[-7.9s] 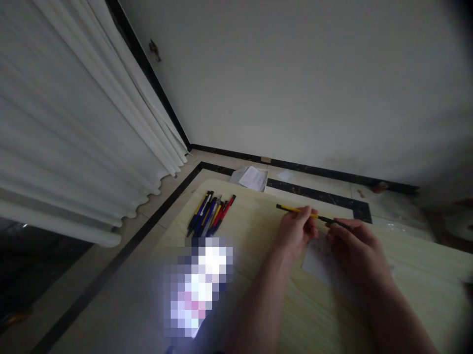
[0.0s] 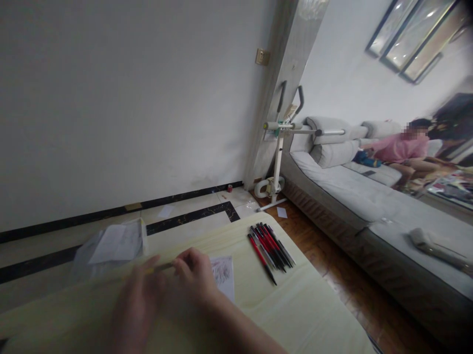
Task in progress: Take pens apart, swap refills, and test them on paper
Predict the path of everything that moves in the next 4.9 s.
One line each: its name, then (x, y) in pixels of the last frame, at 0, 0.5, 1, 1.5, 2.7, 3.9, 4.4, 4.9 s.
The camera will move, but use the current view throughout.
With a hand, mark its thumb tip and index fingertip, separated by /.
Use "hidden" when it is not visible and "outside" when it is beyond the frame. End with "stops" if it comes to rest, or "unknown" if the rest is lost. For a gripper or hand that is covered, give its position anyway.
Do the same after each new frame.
yellow and black pen: (161, 267) (148, 274) (148, 277) (149, 282) (142, 272) (138, 274) (136, 275) (134, 275)
left hand: (145, 264)/(160, 260) (150, 267)/(164, 261) (144, 272)/(164, 263) (139, 281)/(168, 267) (146, 263)/(155, 267) (144, 268)/(151, 268) unknown
right hand: (175, 261)/(176, 266) (179, 260)/(179, 269) (177, 263)/(180, 275) (174, 268)/(181, 287) (202, 244)/(198, 248) (283, 251)/(280, 244) (285, 250)/(281, 245) (280, 253)/(278, 246)

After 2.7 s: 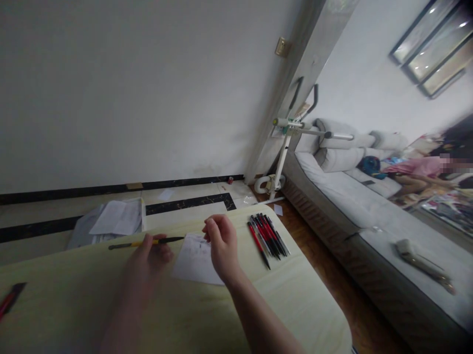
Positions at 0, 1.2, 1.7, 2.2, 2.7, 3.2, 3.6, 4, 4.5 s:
right hand: (208, 223)/(204, 227) (278, 240)/(276, 234) (280, 240)/(276, 235) (275, 242)/(273, 236) (273, 245)/(271, 235) (273, 244)/(272, 235) (273, 246)/(271, 234) (273, 249)/(269, 236) (271, 250)/(268, 237)

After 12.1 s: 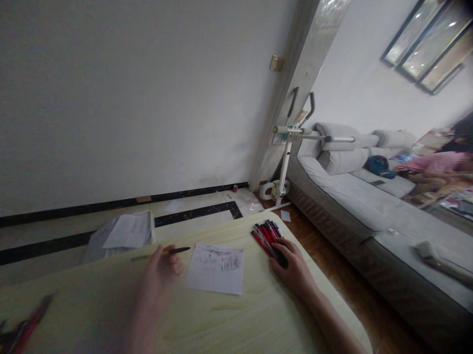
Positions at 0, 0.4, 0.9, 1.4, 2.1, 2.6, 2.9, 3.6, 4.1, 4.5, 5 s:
yellow and black pen: (163, 254) (162, 253) (161, 255) (158, 256) (155, 257) (153, 260) (152, 261) (154, 259) (155, 257) (153, 260) (152, 260)
bunch of red and black pens: (270, 241) (268, 241) (269, 242) (269, 240) (267, 237) (277, 242) (281, 242) (277, 242) (277, 238) (236, 250) (228, 258)
left hand: (169, 248)/(174, 249) (168, 248)/(174, 248) (169, 248)/(174, 249) (165, 251)/(172, 252) (162, 251)/(169, 251) (162, 253)/(168, 252) (159, 253)/(166, 253) (162, 252)/(168, 252) (162, 252)/(168, 252) (159, 254)/(166, 253) (156, 254)/(166, 253)
right hand: (274, 260)/(271, 245) (274, 260)/(269, 243) (274, 259)/(270, 246) (274, 257)/(268, 242) (260, 238)/(269, 225) (269, 241)/(269, 230) (272, 237)/(273, 229) (273, 230)/(275, 225) (269, 228)/(276, 220) (222, 247)/(236, 232) (214, 255)/(232, 231)

